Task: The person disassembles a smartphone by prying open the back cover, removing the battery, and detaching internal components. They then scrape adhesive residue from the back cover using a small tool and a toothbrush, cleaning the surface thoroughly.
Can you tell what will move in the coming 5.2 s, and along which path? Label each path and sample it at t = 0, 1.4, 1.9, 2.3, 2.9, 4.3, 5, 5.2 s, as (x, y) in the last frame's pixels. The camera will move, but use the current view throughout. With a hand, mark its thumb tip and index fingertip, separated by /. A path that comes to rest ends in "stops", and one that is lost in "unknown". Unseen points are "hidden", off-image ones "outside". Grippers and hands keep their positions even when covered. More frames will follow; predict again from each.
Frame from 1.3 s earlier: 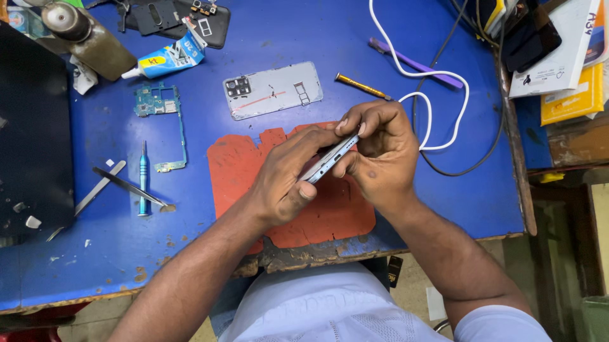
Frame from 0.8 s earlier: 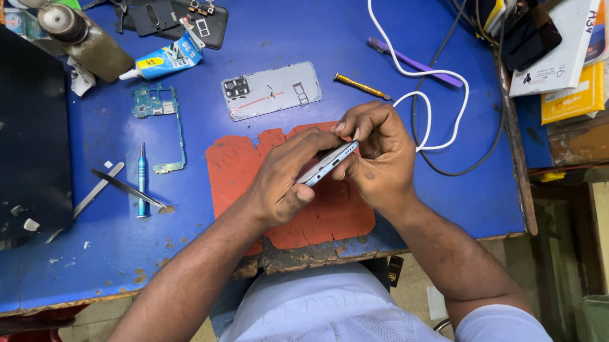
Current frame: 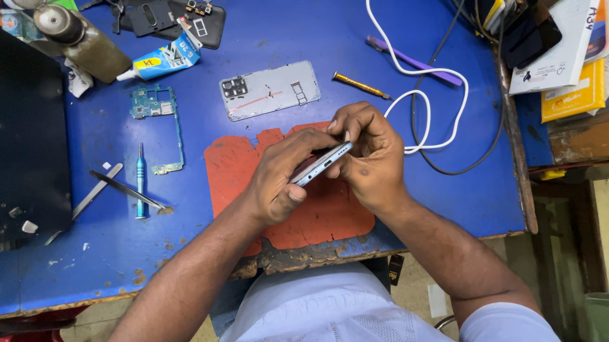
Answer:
smartphone body chassis: (319, 163) (324, 157) (324, 162) (331, 139) (321, 139) (302, 144) (311, 124) (313, 126)
blue-grey phone midframe rim: (324, 165) (328, 163) (330, 168) (333, 149) (316, 143) (302, 141) (309, 122) (310, 124)
left hand: (297, 192)/(336, 144) (314, 180)/(339, 136) (326, 187)/(351, 140) (297, 166)/(328, 134) (299, 151)/(309, 138) (302, 139)/(295, 122) (315, 160)/(281, 63) (316, 161)/(285, 65)
right hand: (331, 167)/(348, 141) (314, 177)/(351, 148) (344, 154)/(350, 155) (348, 130)/(377, 129) (343, 135)/(352, 129) (305, 181)/(308, 117) (320, 167)/(317, 106) (323, 170)/(317, 109)

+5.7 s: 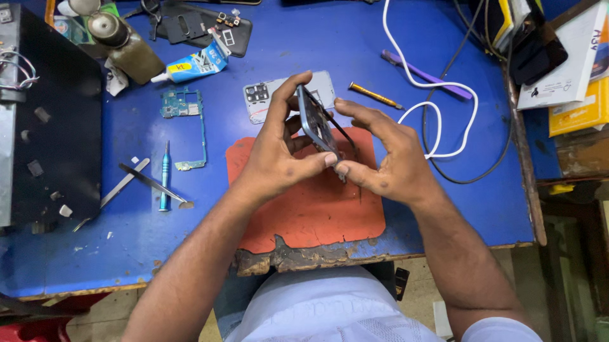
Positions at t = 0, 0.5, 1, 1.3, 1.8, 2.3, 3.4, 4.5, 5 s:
smartphone body chassis: (328, 125) (320, 132) (324, 137) (328, 142) (313, 136) (313, 137) (324, 143) (295, 182) (296, 181)
blue-grey phone midframe rim: (320, 127) (326, 126) (330, 131) (335, 134) (314, 127) (313, 123) (321, 141) (294, 182) (295, 181)
black and silver motherboard cover: hidden hidden hidden hidden hidden hidden (306, 132) (271, 184) (272, 183)
white phone battery with green tab: hidden hidden hidden hidden hidden hidden (339, 151) (312, 180) (312, 180)
left hand: (333, 159)/(304, 75) (343, 154)/(307, 86) (347, 156)/(309, 93) (347, 156)/(313, 99) (325, 138)/(333, 105) (331, 140)/(342, 108) (317, 173)/(302, 96) (227, 162)/(228, 149) (241, 168)/(246, 145)
right hand: (339, 167)/(341, 107) (354, 141)/(371, 113) (347, 154)/(376, 152) (357, 152)/(385, 153) (358, 143)/(383, 141) (359, 141)/(377, 140) (327, 184)/(332, 141) (316, 208)/(296, 159) (316, 210)/(294, 161)

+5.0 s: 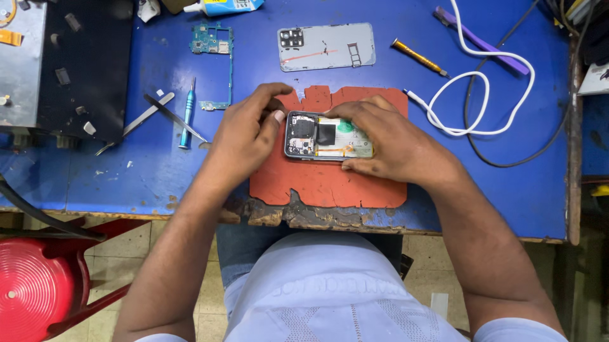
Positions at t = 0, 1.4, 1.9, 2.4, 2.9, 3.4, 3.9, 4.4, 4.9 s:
black and silver motherboard cover: (305, 135) (310, 140) (310, 140) (312, 142) (314, 141) (316, 141) (313, 143) stops
left hand: (277, 114)/(285, 89) (280, 133)/(296, 87) (292, 119)/(288, 91) (301, 118)/(294, 83) (301, 125)/(296, 80) (299, 122)/(295, 78) (302, 116)/(290, 80) (288, 108)/(297, 101) (279, 143)/(275, 115)
right hand: (345, 171)/(332, 115) (346, 175)/(335, 124) (349, 175)/(334, 138) (351, 170)/(329, 143) (353, 174)/(321, 145) (349, 172)/(325, 145) (351, 175)/(325, 141) (352, 175)/(351, 122) (351, 174)/(350, 120)

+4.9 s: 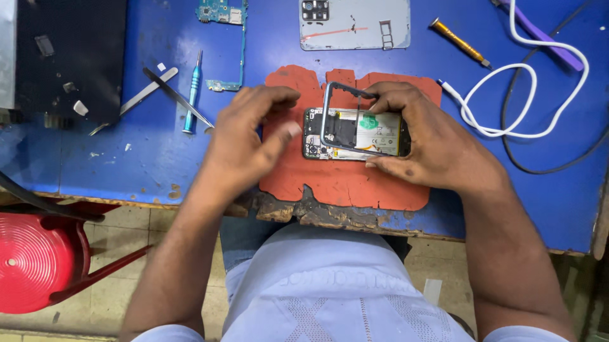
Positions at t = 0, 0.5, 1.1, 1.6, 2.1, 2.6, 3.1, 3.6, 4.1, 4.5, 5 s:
black and silver motherboard cover: (327, 131) (330, 135) (327, 133) (330, 134) (333, 134) (334, 136) (333, 137) (302, 114) (288, 82) (272, 95) (272, 95)
left hand: (295, 126)/(293, 94) (314, 131)/(348, 109) (300, 80)/(317, 81) (304, 137)/(352, 115) (309, 134)/(345, 114) (316, 126)/(349, 122) (313, 132)/(358, 117) (280, 120)/(287, 102) (299, 122)/(303, 113) (323, 161)/(326, 151) (327, 161)/(328, 152)
right hand: (371, 165)/(377, 105) (369, 168)/(382, 103) (369, 168)/(384, 101) (368, 169)/(381, 102) (369, 172)/(382, 101) (369, 169)/(383, 98) (368, 171)/(381, 101) (368, 165)/(383, 93) (366, 161)/(373, 84) stops

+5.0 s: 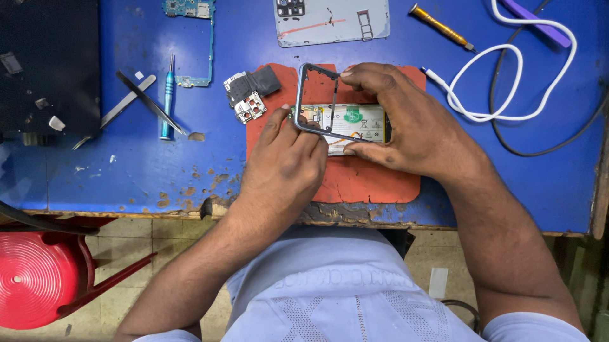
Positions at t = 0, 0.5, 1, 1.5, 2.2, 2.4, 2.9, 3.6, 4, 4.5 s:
smartphone body chassis: (341, 129) (340, 129) (344, 130) (339, 129) (332, 106) (334, 107) (342, 108) (340, 110) (325, 86) (328, 85)
blue-grey phone midframe rim: (337, 105) (337, 104) (353, 64) (389, 17) (427, 15) stops
white phone battery with green tab: (354, 127) (354, 127) (351, 129) (351, 129) (330, 126) (331, 127) (339, 127) (337, 128) (328, 106) (331, 107)
left hand: (310, 156)/(311, 146) (312, 158)/(313, 148) (303, 133)/(305, 119) (311, 163)/(302, 95) (297, 38)/(346, 22) (301, 46)/(354, 24) (315, 55)/(364, 37) (316, 49)/(367, 32) (275, 43)/(329, 8) (291, 49)/(334, 7)
right hand: (350, 155)/(348, 77) (349, 157)/(348, 76) (359, 121)/(379, 40) (384, 59)/(410, 0) (368, 92)/(368, 81) (366, 93)/(361, 83) (365, 90)/(368, 79) (378, 80)/(371, 83) (333, 129)/(362, 99) (341, 104)/(353, 89)

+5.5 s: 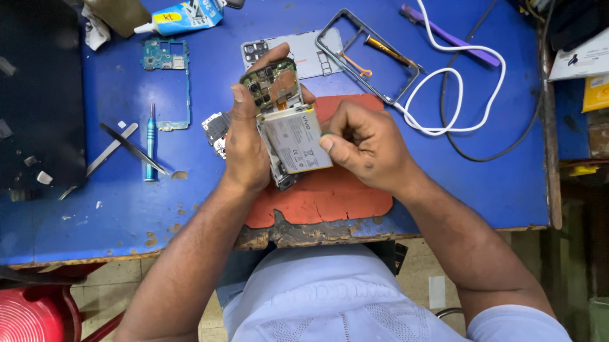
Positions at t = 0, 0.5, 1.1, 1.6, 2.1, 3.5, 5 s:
smartphone body chassis: (279, 122) (272, 123) (274, 125) (274, 126) (249, 115) (302, 111) (295, 162)
white phone battery with green tab: (296, 140) (353, 99) (332, 115) (326, 116) (317, 116) (316, 101) (316, 101)
left hand: (233, 90)/(282, 50) (208, 80)/(270, 43) (208, 81)/(281, 48) (208, 82)/(283, 49) (179, 89)/(232, 36) (278, 108)/(258, 71) (133, 82)/(123, 73)
right hand: (323, 140)/(337, 142) (371, 101)/(386, 72) (339, 113)/(344, 74) (334, 113)/(345, 97) (317, 143)/(332, 94) (338, 140)/(327, 104) (396, 100)/(396, 72)

